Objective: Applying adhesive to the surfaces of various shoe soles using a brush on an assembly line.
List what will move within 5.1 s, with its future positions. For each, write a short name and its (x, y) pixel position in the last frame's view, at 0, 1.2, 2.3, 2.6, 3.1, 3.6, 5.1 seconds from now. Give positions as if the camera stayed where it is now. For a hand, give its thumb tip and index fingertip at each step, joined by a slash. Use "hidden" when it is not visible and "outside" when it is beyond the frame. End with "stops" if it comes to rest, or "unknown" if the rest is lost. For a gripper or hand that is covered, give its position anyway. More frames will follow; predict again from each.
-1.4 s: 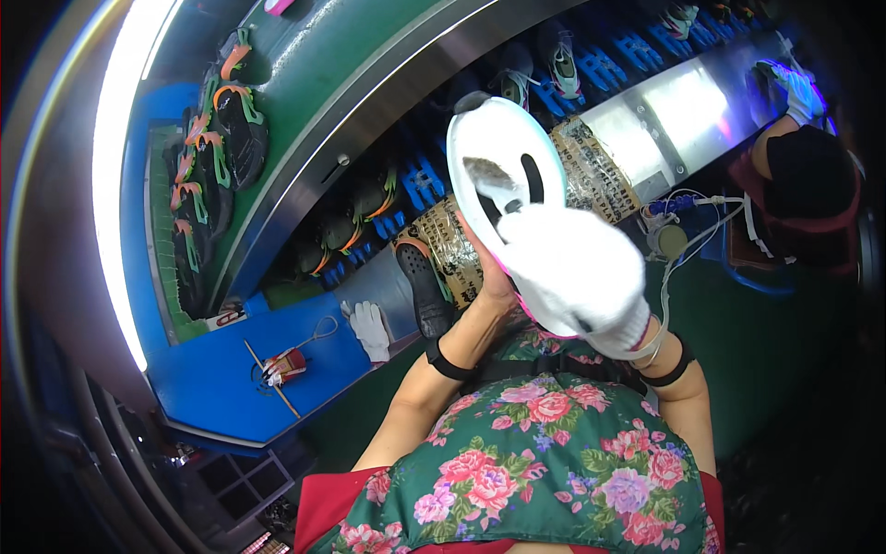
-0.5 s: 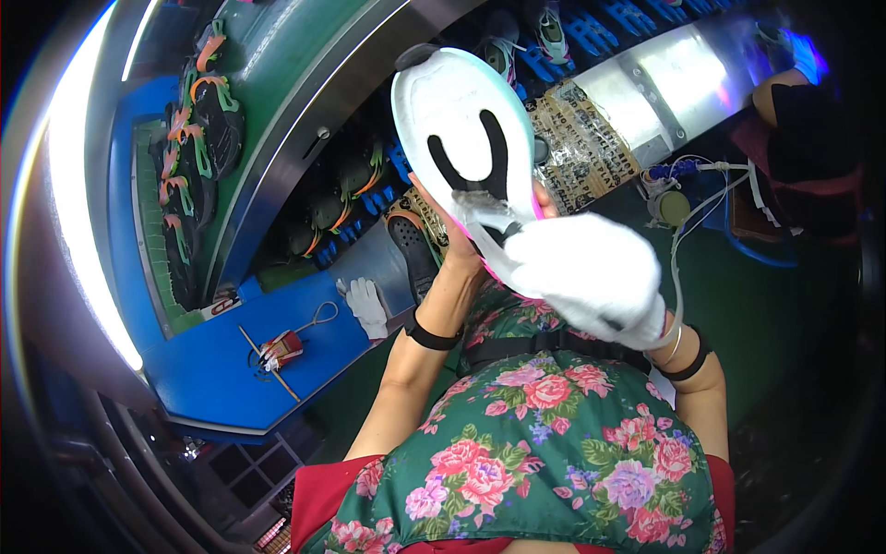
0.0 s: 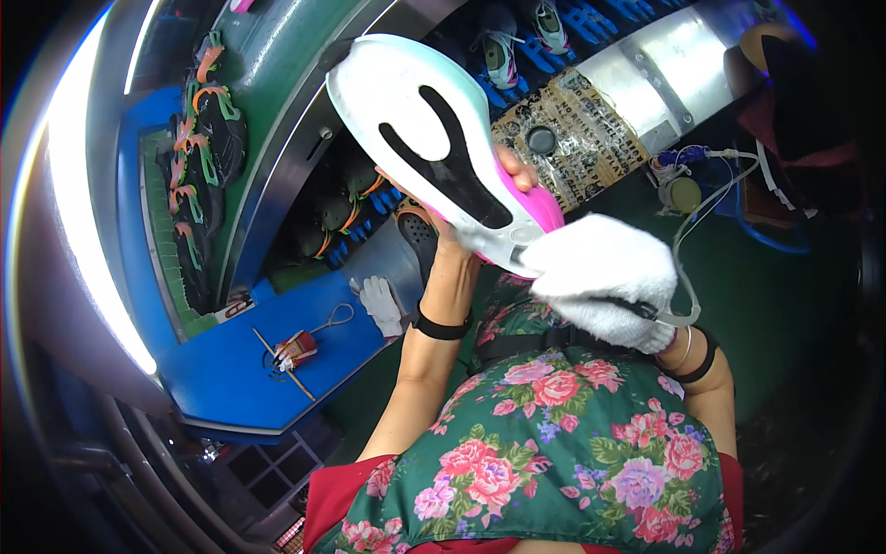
white and pink shoe sole: (443, 155) (515, 160) (546, 230) (550, 214) (549, 211) (555, 223) (534, 198)
glue brush with feed tube: (529, 260) (527, 282) (521, 299) (512, 287) (522, 287) (536, 283) (543, 214)
left hand: (383, 200)/(500, 161) (411, 122)/(520, 113) (563, 164)/(567, 196) (561, 144)/(564, 187) (543, 139)/(569, 178) (522, 155)/(566, 184) (518, 200)/(553, 198)
right hand: (551, 298)/(540, 292) (544, 329)/(529, 317) (549, 332)/(525, 330) (542, 316)/(516, 316) (554, 321)/(534, 316) (558, 305)/(551, 289) (574, 240)/(556, 226)

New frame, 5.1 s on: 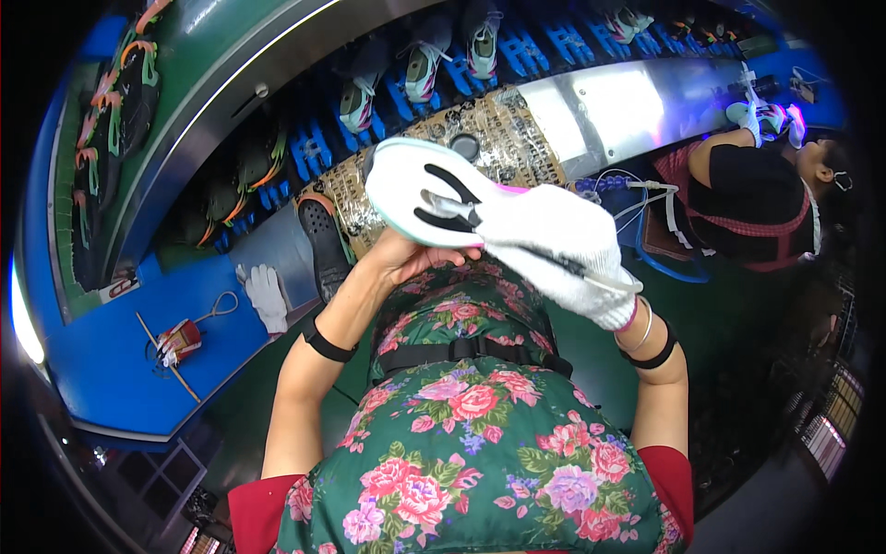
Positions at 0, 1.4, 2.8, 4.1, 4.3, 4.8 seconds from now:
white and pink shoe sole: (454, 202) (463, 193) (426, 121) (429, 101) (436, 96) (488, 112)
glue brush with feed tube: (478, 216) (486, 134) (488, 180) (491, 237) (473, 270) (481, 284)
left hand: (438, 202)/(472, 205) (419, 209)/(481, 187) (376, 146)/(476, 122) (333, 119)/(465, 70) (347, 100)/(484, 87) (416, 83)/(504, 86)
right hand: (503, 246)/(491, 230) (510, 226)/(485, 195) (505, 246)/(494, 220) (506, 276)/(502, 254) (495, 310)/(485, 294) (512, 317)/(504, 301)

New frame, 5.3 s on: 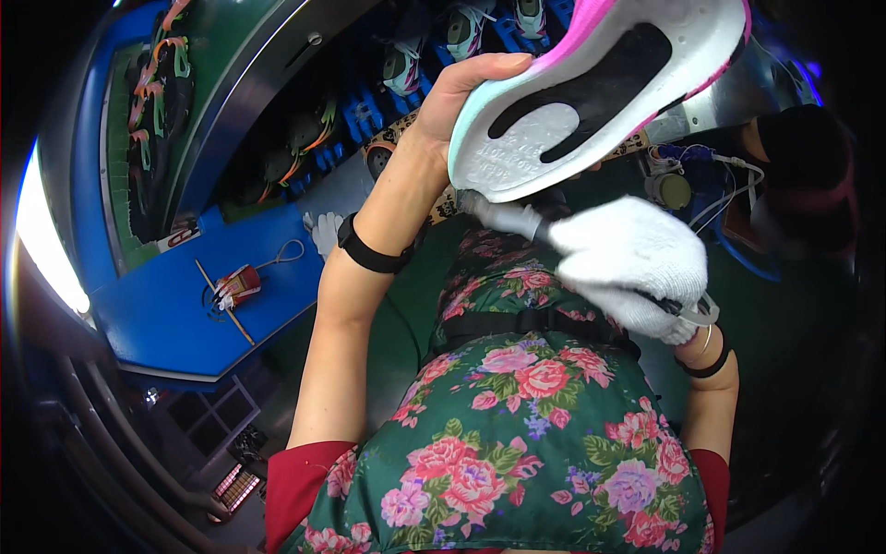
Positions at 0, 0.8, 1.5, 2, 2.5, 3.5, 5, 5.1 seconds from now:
white and pink shoe sole: (598, 91) (521, 76) (246, 23) outside stops
glue brush with feed tube: (544, 231) (545, 206) (593, 135) (572, 165) (593, 170) (597, 90) (507, 115) (565, 76)
white and pink shoe sole: hidden hidden hidden hidden hidden (535, 73) (519, 72) (524, 93)
left hand: (493, 50)/(559, 60) (460, 68)/(548, 73) (162, 116)/outside outside outside (491, 128)/(536, 85) (516, 131)/(516, 96) (438, 108)/(514, 90)
right hand: (575, 278)/(565, 264) (568, 226)/(567, 209) (621, 160)/(623, 130) (578, 175)/(578, 154) (596, 181)/(597, 161) (624, 134)/(638, 107) (545, 187)/(528, 156) (592, 168)/(581, 122)

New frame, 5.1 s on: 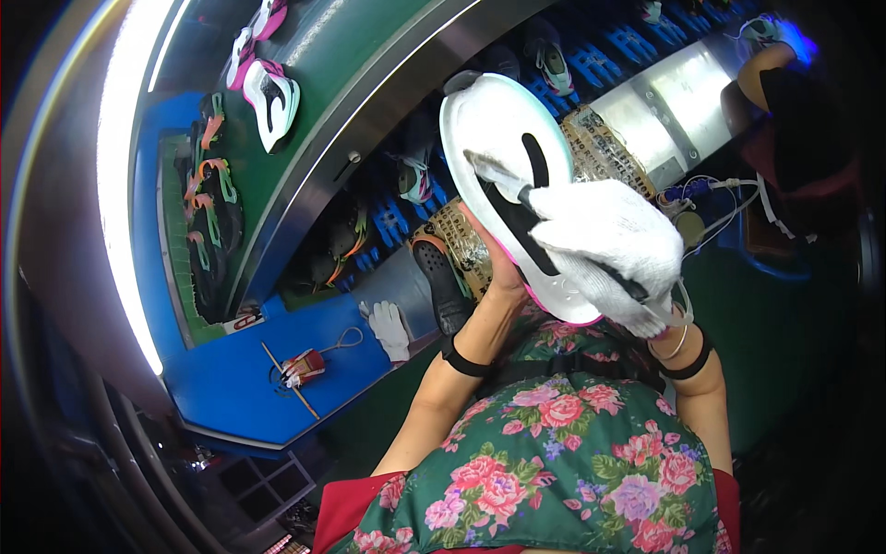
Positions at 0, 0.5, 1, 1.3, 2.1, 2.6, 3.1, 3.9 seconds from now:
glue brush with feed tube: (530, 197) (530, 249) (568, 245) (581, 255) (564, 275) (552, 310) (562, 303) (593, 292)
white and pink shoe sole: (519, 197) (517, 193) (514, 187) (515, 178) (532, 176) (574, 203) (579, 213) (568, 223)
left hand: (460, 213)/(519, 183) (443, 206)/(544, 177) (426, 210)/(552, 193) (421, 209)/(542, 177) (414, 176)/(543, 152) (503, 146)/(574, 159) (547, 150)/(584, 175) (531, 159)/(588, 187)
right hand: (563, 257)/(543, 232) (556, 289)/(542, 274) (588, 284)/(587, 268) (599, 282)/(602, 269) (581, 319)/(574, 309) (579, 347)/(561, 337) (586, 337)/(572, 333) (610, 295)/(605, 284)

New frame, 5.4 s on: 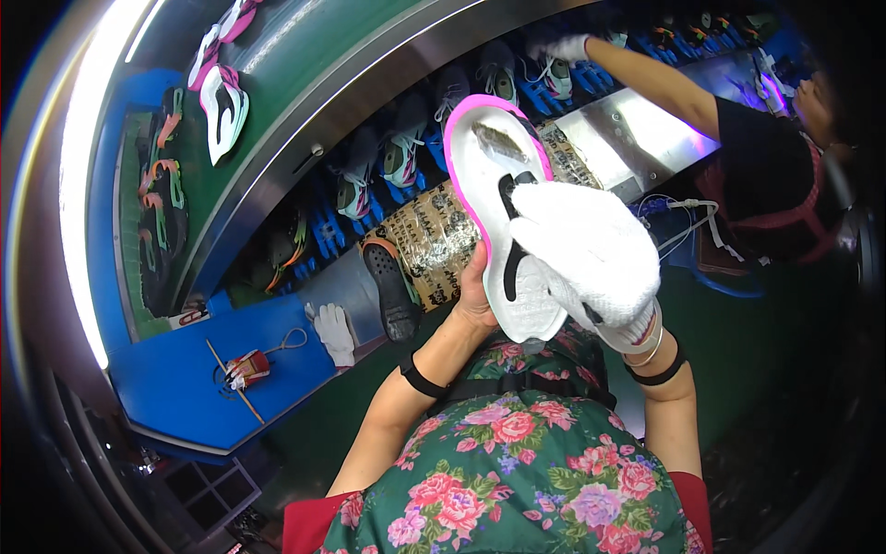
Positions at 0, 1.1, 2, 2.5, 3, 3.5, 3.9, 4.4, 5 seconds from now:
glue brush with feed tube: (526, 180) (502, 215) (486, 277) (492, 270) (509, 293) (511, 288) (516, 299) (562, 225) (582, 284)
white and pink shoe sole: (505, 222) (466, 197) (442, 178) (439, 170) (457, 166) (501, 174) (525, 173) (524, 187) (501, 183)
left hand: (467, 240)/(533, 217) (437, 216)/(506, 182) (396, 206)/(488, 155) (394, 188)/(481, 144) (398, 187)/(487, 142) (447, 172)/(524, 158) (460, 165)/(532, 159) (473, 187)/(529, 187) (466, 187)/(522, 179)
right hand: (547, 265)/(533, 236) (519, 278)/(508, 250) (502, 302)/(497, 296) (510, 314)/(497, 311) (531, 322)/(522, 310) (534, 329)/(515, 320) (535, 336)/(527, 331) (575, 244)/(571, 231) (594, 298)/(604, 293)

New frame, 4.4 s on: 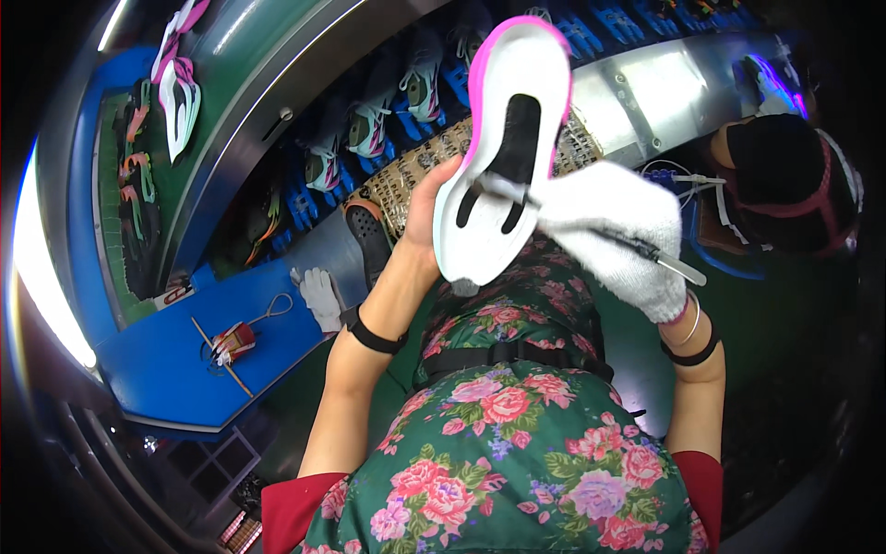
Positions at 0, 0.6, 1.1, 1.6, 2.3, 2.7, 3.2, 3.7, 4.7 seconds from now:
glue brush with feed tube: (543, 202) (563, 272) (639, 82) outside (657, 154) (555, 175) (552, 194) (559, 215) (569, 209)
white and pink shoe sole: (505, 152) (471, 145) (546, 206) (559, 214) (59, 294) (184, 50) (178, 26) stops
left hand: (448, 151)/(513, 151) (439, 152)/(505, 142) (502, 193)/(562, 206) (508, 211)/(571, 216) (156, 221)/(251, 72) (184, 93)/(224, 27) (160, 71)/(181, 55) (197, 37)/(203, 11) (178, 38)/(195, 17)
right hand: (558, 226)/(553, 211) (577, 289)/(589, 284) (674, 108)/(669, 67) (658, 26)/outside (677, 172)/(682, 150) (577, 180)/(575, 159) (571, 200)/(571, 182) (574, 222)/(579, 206) (582, 219)/(585, 200)

